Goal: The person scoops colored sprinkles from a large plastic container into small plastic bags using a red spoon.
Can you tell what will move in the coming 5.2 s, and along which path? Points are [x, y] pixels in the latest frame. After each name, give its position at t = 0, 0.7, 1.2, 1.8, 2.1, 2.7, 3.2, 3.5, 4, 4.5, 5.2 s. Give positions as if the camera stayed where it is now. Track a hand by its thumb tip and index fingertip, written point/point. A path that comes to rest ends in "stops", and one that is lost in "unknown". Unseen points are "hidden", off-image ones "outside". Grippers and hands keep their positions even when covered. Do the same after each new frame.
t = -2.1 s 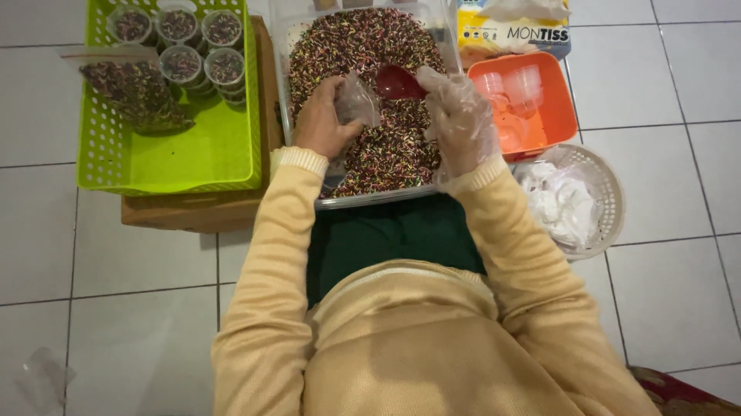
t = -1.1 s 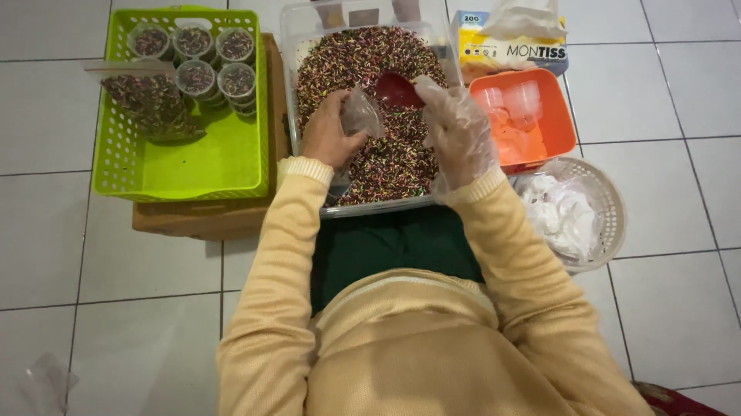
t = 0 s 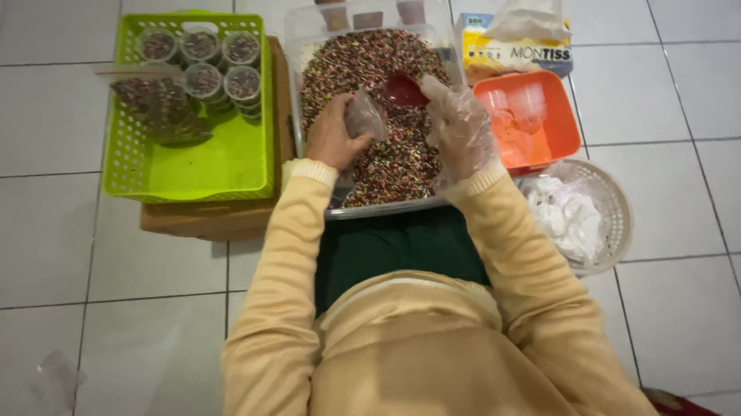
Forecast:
red plastic spoon: [408, 90] [465, 100] [419, 101] [399, 98] [415, 110] [405, 96] [414, 127] [416, 123] [420, 109] [413, 121] [410, 120]
small clear plastic bag: [365, 120] [420, 121] [364, 118] stops
left hand: [371, 138]/[354, 99] [423, 139]/[413, 100] [372, 139]/[354, 101] [371, 141]/[354, 101] [370, 135]/[353, 99] [372, 139]/[357, 101] [368, 139]/[354, 98] [369, 142]/[354, 101] stops
right hand: [436, 100]/[423, 81] [481, 113]/[476, 99] [441, 101]/[431, 93] [427, 95]/[414, 93] [436, 111]/[423, 104] [430, 99]/[420, 87] [435, 129]/[423, 119] [446, 124]/[428, 111] [435, 100]/[429, 100] [437, 124]/[427, 111] [429, 118]/[420, 121]

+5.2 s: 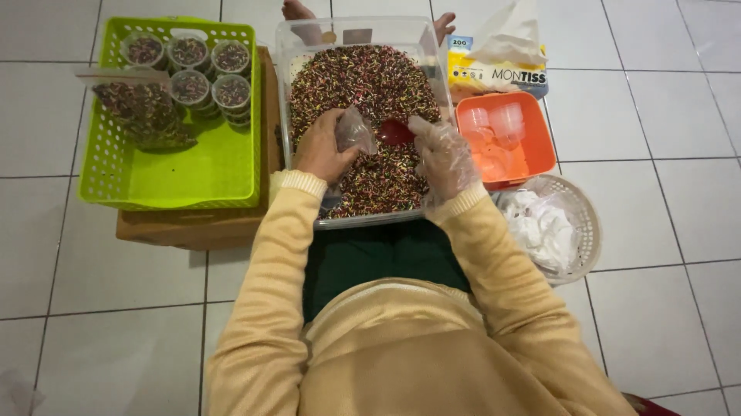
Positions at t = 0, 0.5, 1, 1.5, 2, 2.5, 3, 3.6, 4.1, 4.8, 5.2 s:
red plastic spoon: [398, 133] [394, 117] [385, 120] [378, 117] [385, 126] [384, 115] [387, 130] [400, 120] [398, 140] [404, 176] [402, 153]
right hand: [417, 132]/[408, 134] [426, 124]/[412, 117] [398, 121]/[392, 116] [409, 112]/[396, 114] [402, 124]/[390, 112] [421, 117]/[406, 110] [407, 126]/[397, 108] [426, 123]/[416, 114] [428, 141]/[416, 131] [441, 173]/[435, 163] [421, 157]/[430, 162]

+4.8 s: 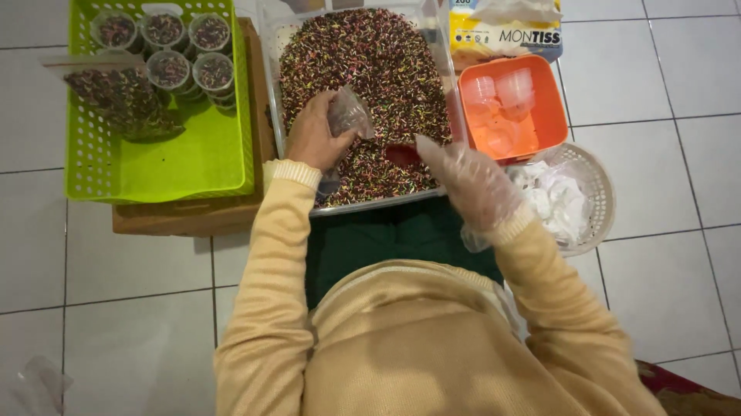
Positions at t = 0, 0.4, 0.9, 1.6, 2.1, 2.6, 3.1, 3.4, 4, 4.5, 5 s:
red plastic spoon: [405, 155] [403, 129] [420, 85] [385, 100] [403, 98] [399, 89] [407, 94] [394, 90] [396, 94] [395, 101] [395, 95]
right hand: [444, 151]/[438, 140] [423, 132]/[433, 137] [432, 91]/[455, 82] [423, 108]/[412, 98] [424, 103]/[418, 98] [426, 94]/[416, 82] [431, 102]/[422, 86] [425, 87]/[411, 86] [430, 100]/[414, 89] [417, 108]/[426, 107] [434, 103]/[413, 89]

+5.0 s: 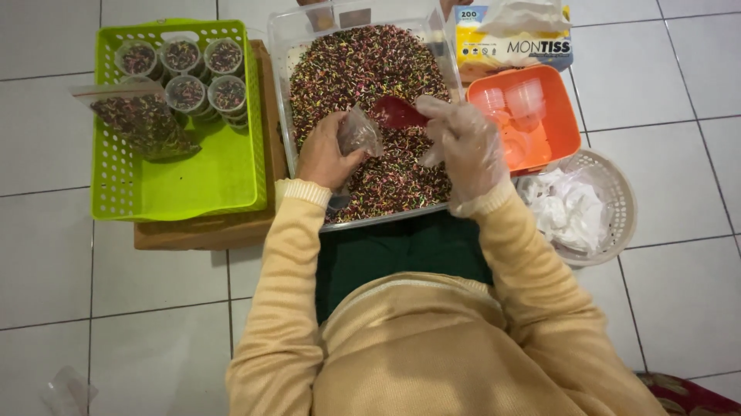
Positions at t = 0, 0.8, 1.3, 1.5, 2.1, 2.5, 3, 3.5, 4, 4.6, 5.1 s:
right hand: [440, 119]/[419, 107] [430, 122]/[418, 109] [432, 102]/[430, 112] [420, 106]/[412, 105] [428, 107]/[415, 99] [426, 122]/[417, 111] [430, 115]/[418, 107] [430, 123]/[421, 111] [431, 116]/[422, 112] [437, 122]/[422, 110] [426, 107]/[414, 115]

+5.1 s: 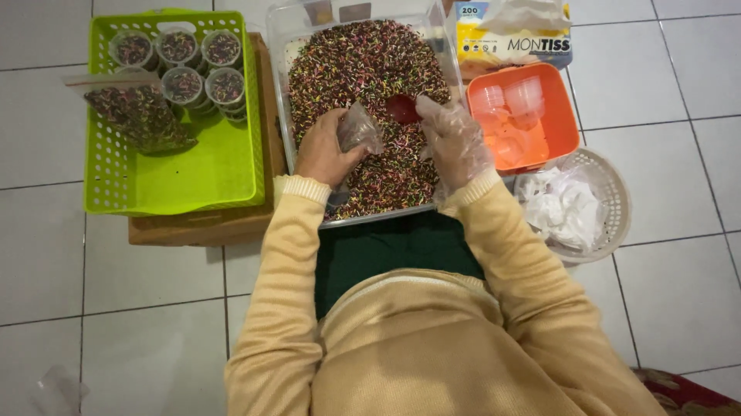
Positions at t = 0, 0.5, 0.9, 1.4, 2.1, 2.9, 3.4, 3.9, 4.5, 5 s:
red plastic spoon: [405, 109] [408, 106] [405, 106] [401, 108] [402, 102] [400, 109] [395, 108] [404, 114] [387, 111] [403, 124]
small clear plastic bag: [358, 132] [356, 131] [356, 130] [357, 132] [355, 133] [357, 131] [359, 131] [360, 129] [361, 126] [356, 116]
right hand: [426, 101]/[414, 109] [445, 117]/[424, 100] [420, 104]/[412, 100] [440, 113]/[419, 104] [418, 96]/[408, 93] [431, 108]/[417, 103] [435, 112]/[416, 101] [432, 106]/[416, 107] [431, 113]/[409, 104] [419, 126]/[410, 115]

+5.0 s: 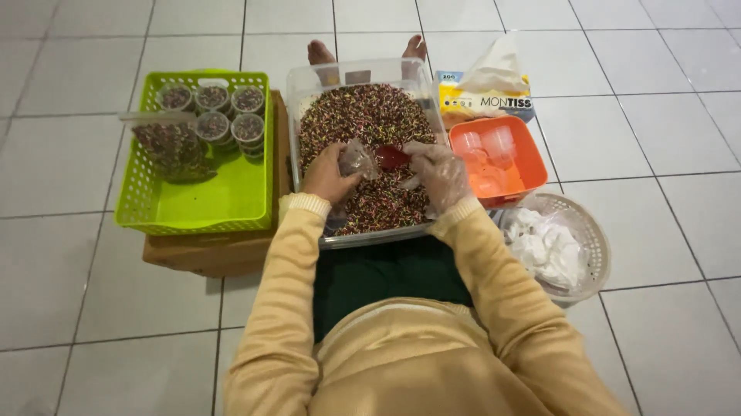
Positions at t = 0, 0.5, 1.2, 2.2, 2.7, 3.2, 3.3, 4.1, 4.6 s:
red plastic spoon: [395, 156] [393, 147] [391, 146] [380, 148] [389, 158] [387, 145] [390, 150] [388, 146] [391, 161]
right hand: [408, 158]/[400, 150] [409, 144]/[403, 141] [414, 149]/[396, 142] [396, 144]/[387, 147] [408, 152]/[400, 143] [407, 145]/[404, 159] [404, 145]/[401, 155] [408, 151]/[395, 141] [408, 163]/[399, 151]

